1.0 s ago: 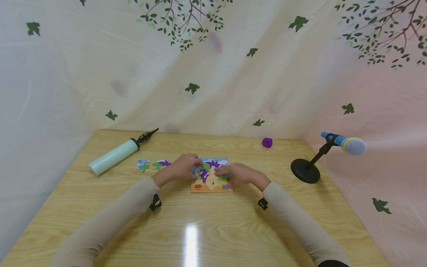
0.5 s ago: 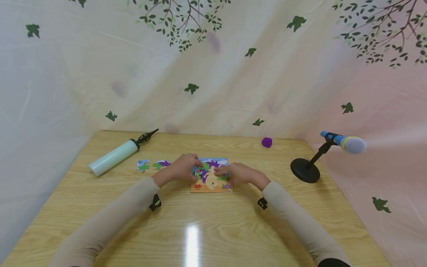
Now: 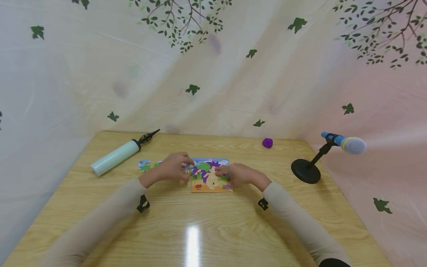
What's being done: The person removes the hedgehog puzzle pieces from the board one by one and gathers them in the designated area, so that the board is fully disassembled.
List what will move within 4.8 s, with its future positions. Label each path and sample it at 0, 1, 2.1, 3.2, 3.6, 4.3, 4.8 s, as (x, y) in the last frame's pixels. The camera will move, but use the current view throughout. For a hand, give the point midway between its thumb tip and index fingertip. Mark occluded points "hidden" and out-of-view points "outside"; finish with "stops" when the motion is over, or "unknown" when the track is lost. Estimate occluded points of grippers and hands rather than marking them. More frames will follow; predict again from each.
jigsaw edge piece with purple spikes and grass: (189, 171) (148, 178) (144, 181) stops
left hand: (192, 172) (147, 179) (143, 182) (154, 176) (187, 172) (210, 175) (213, 177)

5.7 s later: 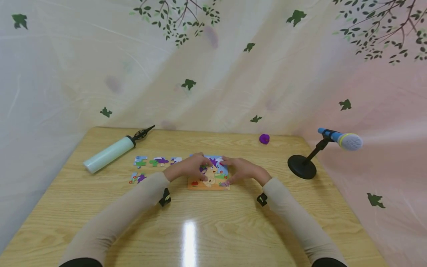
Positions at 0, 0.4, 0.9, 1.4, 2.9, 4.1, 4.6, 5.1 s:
beige jigsaw piece with hedgehog body: (209, 173) (209, 173) (209, 173) (209, 172) (209, 171) (160, 176) (156, 178) (155, 178)
left hand: (211, 173) (212, 173) (212, 173) (211, 172) (209, 170) (160, 176) (157, 178) (157, 178)

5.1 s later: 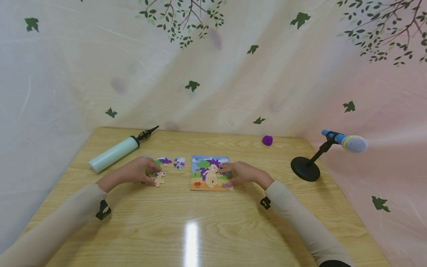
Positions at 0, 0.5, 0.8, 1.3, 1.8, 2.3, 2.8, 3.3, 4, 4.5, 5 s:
left hand: (160, 178) (160, 178) (159, 178) (170, 176) (202, 174) (215, 177) (221, 176) (223, 175) stops

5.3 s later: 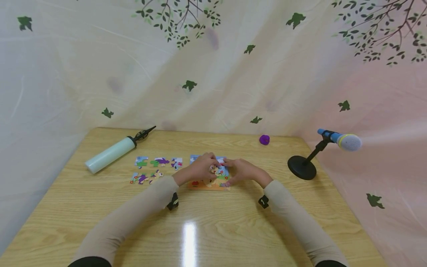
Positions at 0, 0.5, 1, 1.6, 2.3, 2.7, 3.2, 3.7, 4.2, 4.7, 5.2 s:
blue jigsaw edge piece with hedgehog snout: (219, 171) (211, 171) (201, 170) (181, 170) (173, 176) (173, 177) (173, 178) (175, 178) (175, 178) (176, 177) hidden
left hand: (219, 172) (213, 172) (202, 170) (182, 169) (173, 177) (173, 179) (173, 180) (174, 179) (174, 179) (178, 177) (195, 178)

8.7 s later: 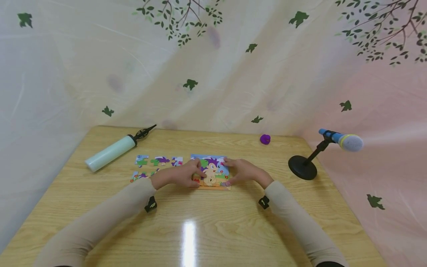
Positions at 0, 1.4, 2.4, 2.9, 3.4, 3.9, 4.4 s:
orange jigsaw corner piece with red leaf: (196, 181) (196, 181) (196, 181) (196, 180) (196, 180) (195, 179) (178, 175)
left hand: (204, 182) (202, 180) (202, 181) (202, 182) (202, 181) (200, 180) (183, 176)

